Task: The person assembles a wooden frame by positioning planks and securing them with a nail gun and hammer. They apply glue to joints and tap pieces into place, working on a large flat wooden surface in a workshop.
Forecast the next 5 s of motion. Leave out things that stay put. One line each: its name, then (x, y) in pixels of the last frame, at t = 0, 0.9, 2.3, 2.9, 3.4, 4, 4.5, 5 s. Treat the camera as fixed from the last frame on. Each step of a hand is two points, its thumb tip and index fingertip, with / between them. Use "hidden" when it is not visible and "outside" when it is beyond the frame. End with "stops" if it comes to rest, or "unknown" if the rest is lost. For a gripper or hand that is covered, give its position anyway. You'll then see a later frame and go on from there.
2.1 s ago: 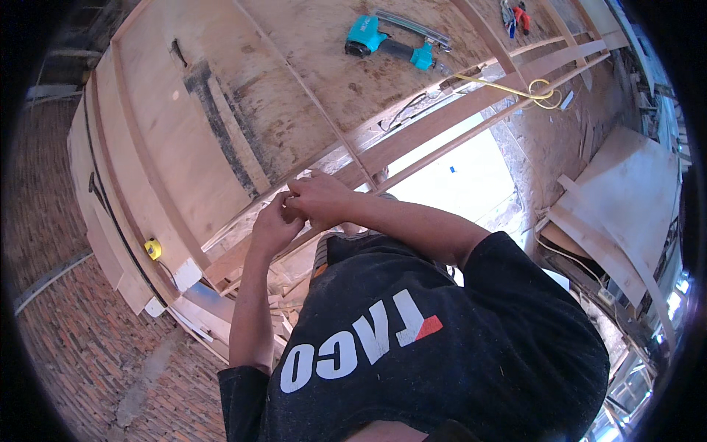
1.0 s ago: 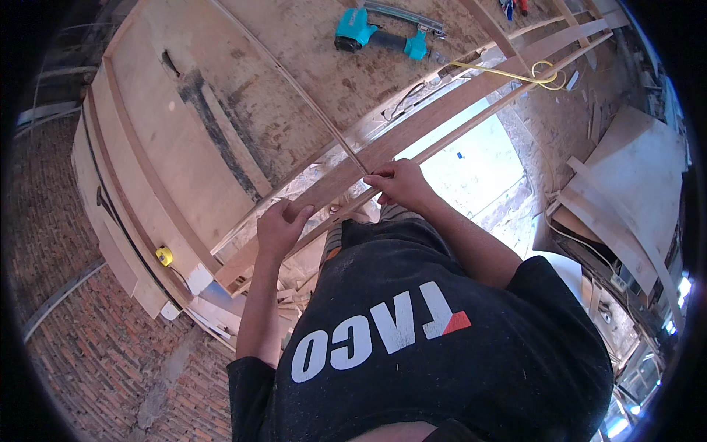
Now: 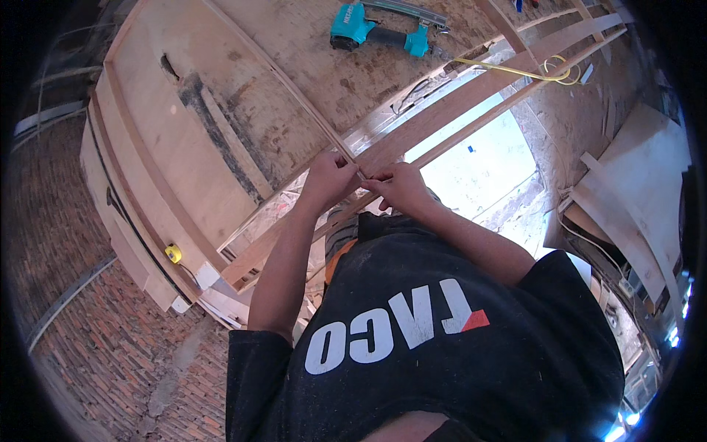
left hand: (355, 168)/(347, 173) (357, 165)/(355, 168) (366, 167)/(357, 171) (384, 157)/(372, 146) (392, 155)/(369, 148) (221, 188)/(222, 189) (135, 225)/(137, 232) (135, 217)/(136, 221)
right hand: (365, 185)/(373, 186) (367, 186)/(379, 190) (369, 182)/(383, 184) (384, 163)/(396, 165) (385, 161)/(399, 154) (391, 169)/(396, 167) (420, 161)/(423, 158) (405, 163)/(415, 163)

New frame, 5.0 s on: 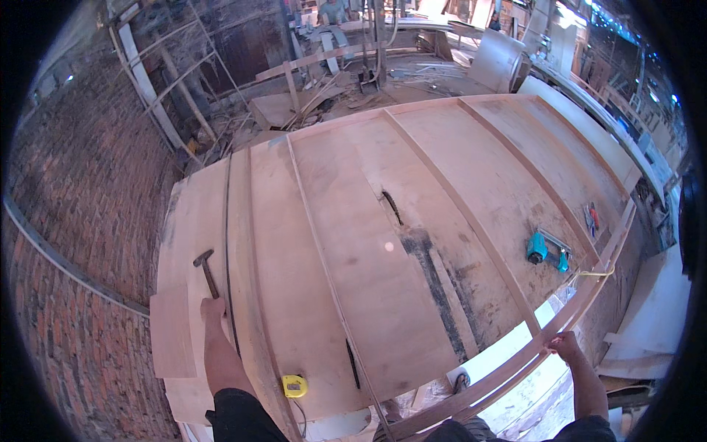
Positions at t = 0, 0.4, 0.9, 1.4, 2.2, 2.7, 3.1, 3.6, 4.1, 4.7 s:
hammer with dark wooden handle: (210, 280) (221, 295) (445, 294) (480, 291) (485, 301) (485, 301) (487, 298) (552, 303) (567, 353) (556, 358)
left hand: (219, 302)/(214, 307) (224, 322)/(221, 327) (440, 333)/(439, 342) (483, 326)/(467, 331) (502, 371)/(479, 381) (531, 362)/(512, 352) (532, 361)/(515, 352) (529, 364)/(513, 349) (522, 367)/(507, 351) (527, 347)/(512, 349)
right hand: (544, 347)/(548, 346) (544, 349)/(547, 349) (530, 352)/(534, 351) (533, 352)/(534, 352) (538, 351)/(538, 350) (540, 346)/(540, 344) (485, 317)/(486, 297) (554, 325)/(553, 300) (563, 361)/(559, 350) (552, 368)/(549, 356)

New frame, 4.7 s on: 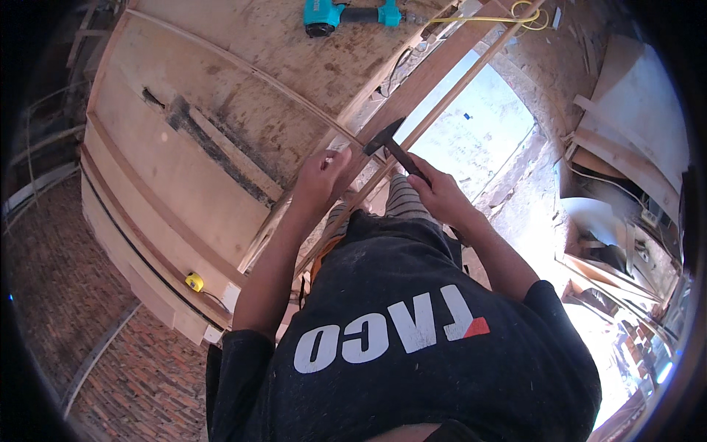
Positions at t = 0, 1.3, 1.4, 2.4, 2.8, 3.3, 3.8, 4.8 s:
teal pneumatic nail gun: (355, 12) (355, 12) (355, 12) (355, 12) (355, 12) (355, 12) (355, 12) outside
hammer with dark wooden handle: (409, 166) (415, 160) (408, 167) (407, 171) (406, 170) (446, 143) (335, 69) (292, 40)
left hand: (348, 159)/(339, 159) (353, 144)/(352, 151) (353, 143)/(353, 149) (358, 142)/(355, 145) (357, 142)/(356, 148) (361, 147)/(354, 157) (363, 154)/(358, 163) (377, 155)/(355, 147)
right hand: (410, 178)/(409, 155) (416, 172)/(416, 152) (411, 177)/(410, 154) (418, 190)/(408, 161) (421, 188)/(411, 159) (449, 168)/(453, 144) (335, 71)/(333, 58) (375, 9)/outside

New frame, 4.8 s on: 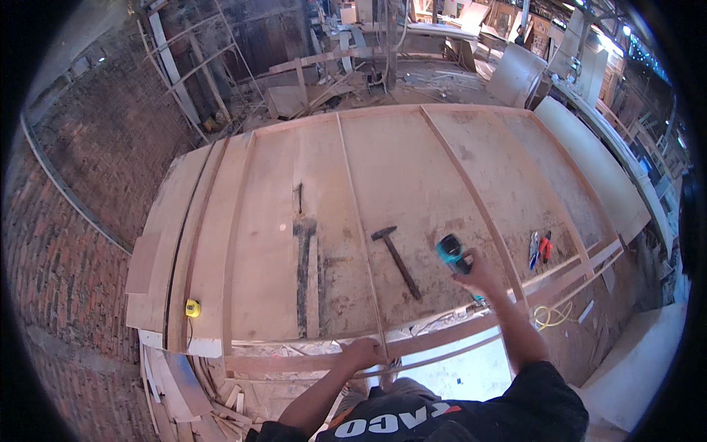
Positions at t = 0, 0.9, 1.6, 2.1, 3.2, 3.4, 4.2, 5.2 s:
teal pneumatic nail gun: (458, 263) (428, 379) (421, 381) (422, 381) (425, 379) (437, 361) (420, 329) (420, 331)
left hand: (386, 364)/(375, 351) (291, 384)/(292, 393) (314, 423)/(307, 426) (309, 431)/(300, 433) (310, 435)/(304, 438) (313, 435)/(306, 439) outside outside
right hand: (452, 279)/(465, 256) (431, 366)/(425, 376) (424, 368)/(418, 378) (423, 367)/(419, 378) (430, 362)/(426, 375) (438, 346)/(433, 360) (413, 321)/(420, 330) (411, 321)/(419, 333)

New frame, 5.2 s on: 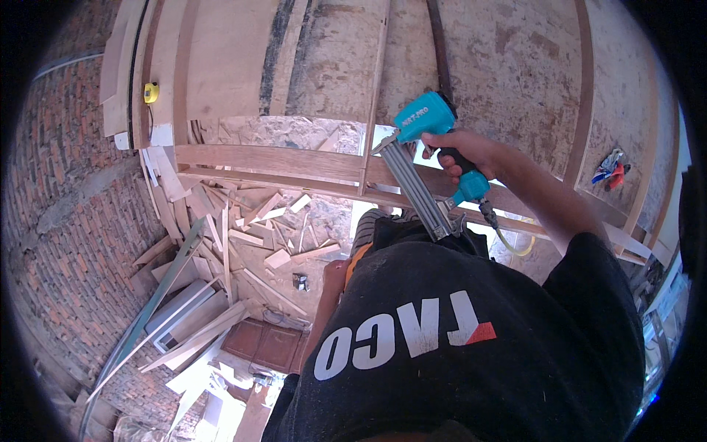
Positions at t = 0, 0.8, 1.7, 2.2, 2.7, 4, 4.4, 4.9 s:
teal pneumatic nail gun: (431, 155) (463, 153) (293, 186) (233, 230) (222, 263) (175, 179) stops
left hand: (351, 260)/(347, 264) (271, 228)/(271, 235) (199, 146)/(209, 143) (205, 148)/(215, 144) (206, 144)/(211, 150) (172, 161)/(178, 153) stops
right hand: (424, 135)/(428, 155) (460, 133)/(462, 143) (293, 181)/(302, 180) (229, 227)/(242, 224) (221, 268)/(230, 263) (162, 185)/(171, 173) (164, 180)/(178, 173) (168, 181)/(181, 173)

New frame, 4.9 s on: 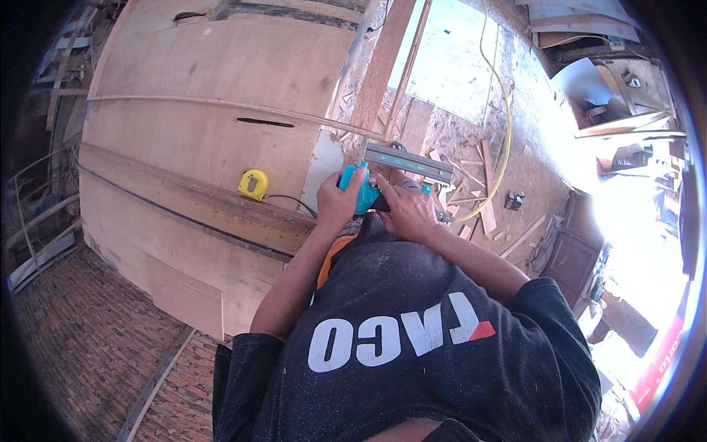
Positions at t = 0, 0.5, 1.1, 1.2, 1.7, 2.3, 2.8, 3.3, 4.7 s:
teal pneumatic nail gun: (387, 183) (385, 184) (377, 176) (376, 177) (406, 150) (484, 40) outside outside outside
hammer with dark wooden handle: outside outside outside outside outside outside outside outside (299, 91)
left hand: (363, 171)/(353, 179) (361, 174)/(352, 180) (352, 167)/(343, 174) (349, 168)/(341, 176) (330, 150)/(336, 167) (361, 82)/(358, 90) (372, 45)/(369, 53) (383, 75)/(385, 84) (395, 105)/(391, 107)
right hand: (382, 214)/(380, 176) (384, 215)/(379, 179) (377, 210)/(371, 168) (376, 208)/(368, 167) (417, 187)/(396, 136) (499, 61)/(481, 31) outside outside (310, 71)/(289, 96)

